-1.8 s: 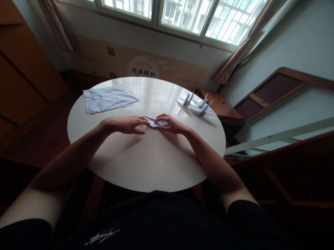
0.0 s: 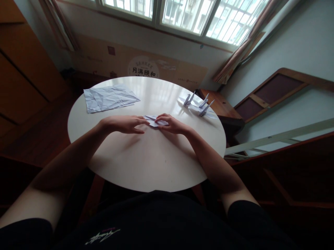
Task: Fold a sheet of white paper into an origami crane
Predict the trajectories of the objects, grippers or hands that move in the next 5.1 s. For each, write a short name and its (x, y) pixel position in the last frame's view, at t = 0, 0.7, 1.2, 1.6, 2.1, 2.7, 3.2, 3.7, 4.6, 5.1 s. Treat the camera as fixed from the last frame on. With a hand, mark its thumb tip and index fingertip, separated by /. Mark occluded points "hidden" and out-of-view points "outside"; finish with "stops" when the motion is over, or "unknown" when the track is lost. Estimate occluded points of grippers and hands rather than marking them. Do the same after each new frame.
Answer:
left hand: (144, 133)/(150, 126) (143, 133)/(150, 126) (144, 133)/(150, 126) (144, 133)/(150, 126) (144, 133)/(150, 126) (143, 133)/(150, 125) (143, 133)/(151, 126) (143, 133)/(150, 125) (151, 119)/(155, 116) (153, 119)/(157, 114)

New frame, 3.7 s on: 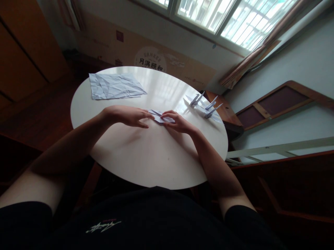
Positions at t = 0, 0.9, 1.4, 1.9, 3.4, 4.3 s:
left hand: (148, 127)/(155, 120) (158, 114)/(163, 111) (159, 114)/(163, 110) (157, 122)/(162, 116) (159, 117)/(159, 118) (159, 116)/(160, 119)
right hand: (162, 125)/(159, 119) (162, 124)/(159, 118) (162, 123)/(159, 118) (162, 124)/(159, 118) (164, 119)/(162, 119) (165, 117)/(164, 116)

